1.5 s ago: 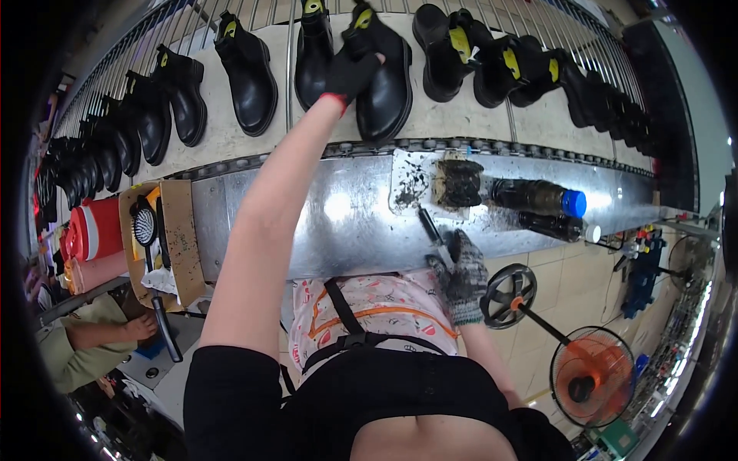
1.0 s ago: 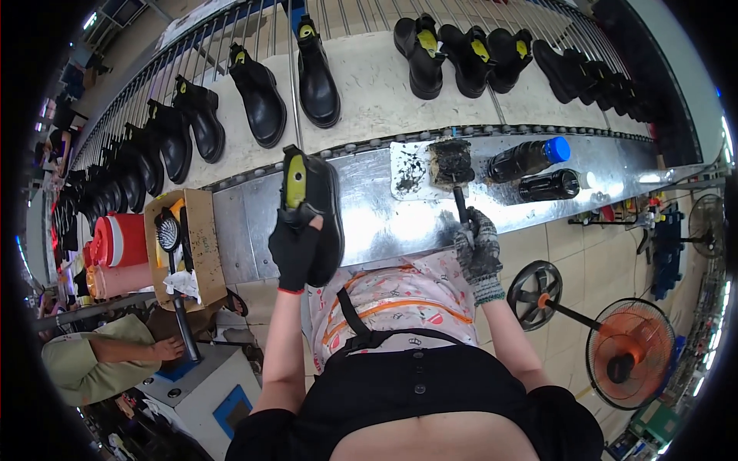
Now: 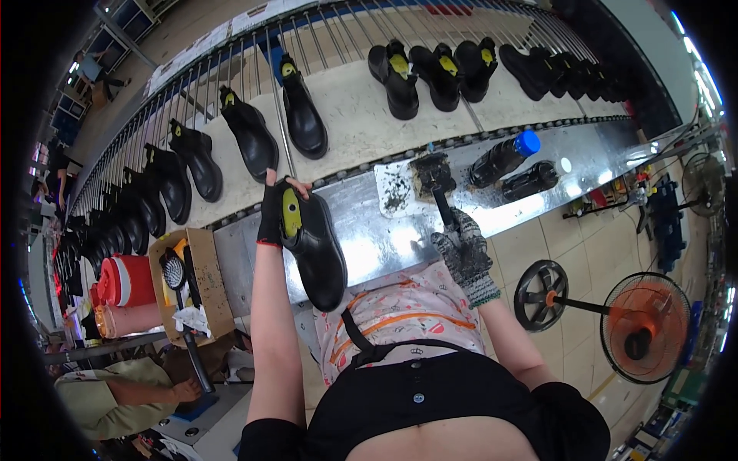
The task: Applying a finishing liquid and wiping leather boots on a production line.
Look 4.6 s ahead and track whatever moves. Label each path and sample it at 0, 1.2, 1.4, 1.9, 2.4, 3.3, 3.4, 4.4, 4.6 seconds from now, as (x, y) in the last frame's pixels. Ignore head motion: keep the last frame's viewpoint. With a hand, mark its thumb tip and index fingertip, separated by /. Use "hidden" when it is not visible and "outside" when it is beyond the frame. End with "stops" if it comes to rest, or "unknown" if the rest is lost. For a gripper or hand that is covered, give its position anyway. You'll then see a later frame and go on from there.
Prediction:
syringe applicator with black liquid: (445, 212) (554, 103) (553, 100) (575, 87) (559, 80) (577, 123) (580, 122) (558, 137) (555, 139)
left hand: (264, 171)/(300, 195) (281, 173)/(311, 191) (278, 175)/(313, 192) (282, 170)/(313, 191) (297, 162)/(321, 181) (288, 171)/(317, 189) (289, 171)/(318, 189) (272, 176)/(303, 196) (272, 177)/(302, 198)
right hand: (433, 237)/(449, 212) (515, 129)/(526, 99) (498, 128)/(527, 95) (526, 115)/(502, 108) (482, 120)/(515, 99) (529, 136)/(539, 116) (532, 137)/(539, 118) (531, 156)/(522, 131) (519, 160)/(516, 137)

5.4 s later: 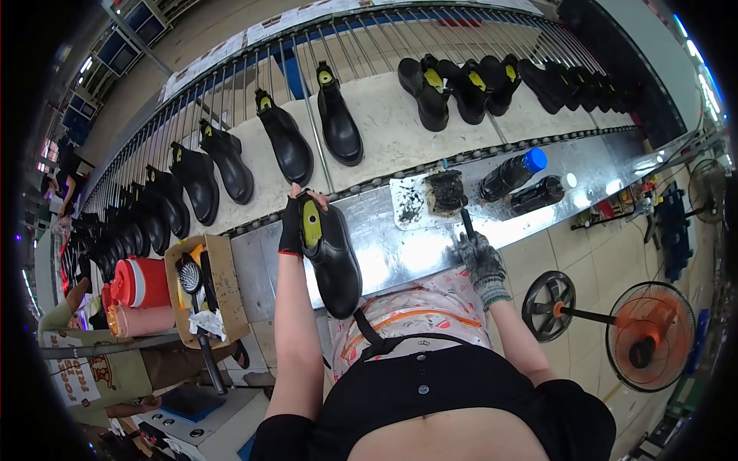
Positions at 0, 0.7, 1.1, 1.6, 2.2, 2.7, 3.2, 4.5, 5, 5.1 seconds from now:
black leather ankle boot: (330, 254) (322, 235) (323, 237) (316, 247) (327, 252) (327, 254) (330, 251) (299, 239) (305, 235) (310, 233)
syringe applicator with black liquid: (468, 226) (460, 234) (473, 225) (466, 242) (441, 230) (405, 228) (394, 227) (374, 255) (387, 258) (394, 256)
left hand: (290, 183)/(319, 203) (241, 195)/(292, 220) (242, 207)/(294, 232) (256, 225)/(302, 251) (297, 223)/(329, 258) (299, 226)/(330, 259) (304, 220)/(335, 255) (222, 209)/(255, 226) (221, 212)/(252, 217) (223, 209)/(252, 211)
right hand: (462, 245)/(472, 235) (457, 249)/(466, 233) (474, 236)/(481, 227) (465, 237)/(465, 226) (466, 259)/(451, 224) (452, 261)/(410, 241) (425, 289)/(402, 241) (399, 270)/(380, 264) (399, 261)/(388, 256) (406, 249)/(394, 252)

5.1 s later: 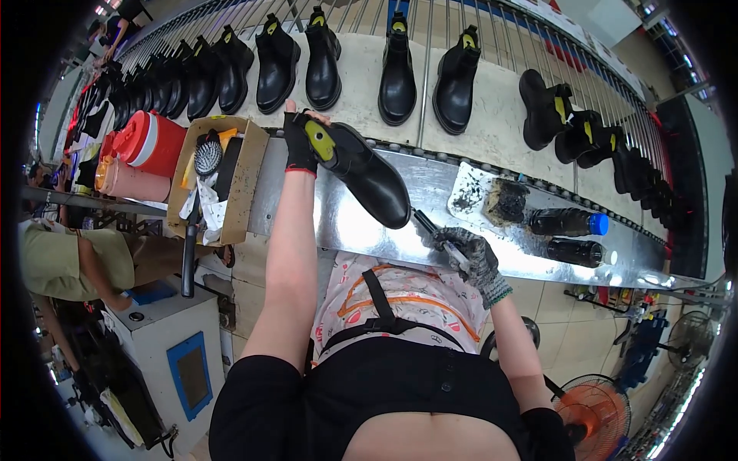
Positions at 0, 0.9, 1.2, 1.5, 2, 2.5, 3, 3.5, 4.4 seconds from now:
black leather ankle boot: (361, 171) (377, 189) (392, 208) (398, 212) (403, 217) (397, 220) (407, 213) (409, 203) (472, 149)
syringe applicator with black liquid: (439, 237) (465, 230) (463, 227) (460, 230) (444, 238) (452, 266) (469, 283) (470, 284) (497, 254)
left hand: (282, 103)/(313, 120) (360, 172)/(322, 153) (385, 219)/(338, 193) (384, 233)/(346, 209) (383, 258)/(355, 224) (383, 271)/(377, 233) (400, 248)/(402, 225) (390, 225)/(399, 219) (444, 174)/(445, 142)
right hand: (459, 238)/(438, 233) (487, 226)/(464, 223) (468, 239)/(462, 224) (466, 239)/(458, 226) (459, 262)/(445, 243) (471, 271)/(449, 266) (480, 317)/(471, 295) (474, 313)/(469, 296) (480, 253)/(489, 244)

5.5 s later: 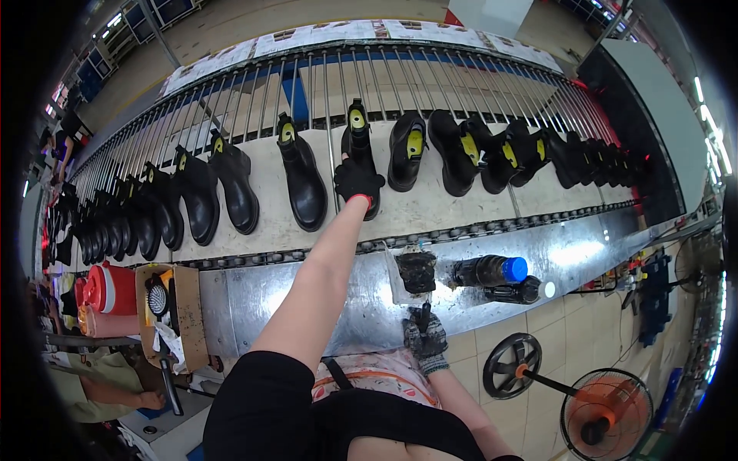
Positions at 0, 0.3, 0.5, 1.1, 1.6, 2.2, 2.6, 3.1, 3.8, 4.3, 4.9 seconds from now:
black leather ankle boot: (359, 156) (342, 186) (324, 245) (279, 316) (282, 316) (288, 331) (290, 330) (288, 329) (273, 307) (270, 299) (273, 291)
syringe applicator with black liquid: (424, 320) (424, 318) (428, 309) (420, 313) (427, 328) (368, 333) (351, 333) (338, 329) (314, 323) (311, 331) (338, 340)
left hand: (378, 182)/(343, 158) (349, 210)/(331, 189) (327, 276)/(317, 240) (271, 328)/(258, 293) (242, 244)/(268, 282) (236, 300)/(264, 337) (238, 301)/(269, 336) (234, 300)/(268, 332) (204, 265)/(231, 300) (198, 257)/(221, 291) (198, 250)/(218, 273)
right hand: (408, 322)/(413, 312) (413, 320)/(412, 312) (416, 314)/(414, 308) (413, 331)/(425, 303) (427, 327)/(437, 309) (389, 360)/(365, 339) (384, 363)/(347, 341) (359, 370)/(344, 341) (335, 354)/(312, 332) (329, 352)/(317, 335) (350, 350)/(341, 341)

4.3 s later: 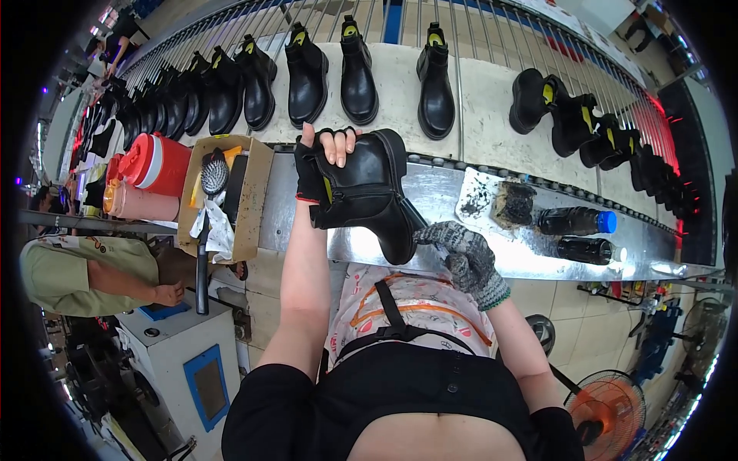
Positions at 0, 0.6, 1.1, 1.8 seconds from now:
black leather ankle boot: (369, 190) (366, 187) (389, 182) (385, 207)
syringe applicator with black liquid: (424, 228) (441, 248) (460, 250) (475, 248)
left hand: (306, 121)/(326, 163) (298, 119)/(320, 147) (342, 113)/(352, 116) (360, 185)/(321, 162)
right hand: (441, 255)/(425, 235) (455, 260)/(441, 250) (479, 241)/(459, 238) (499, 238)/(476, 241)

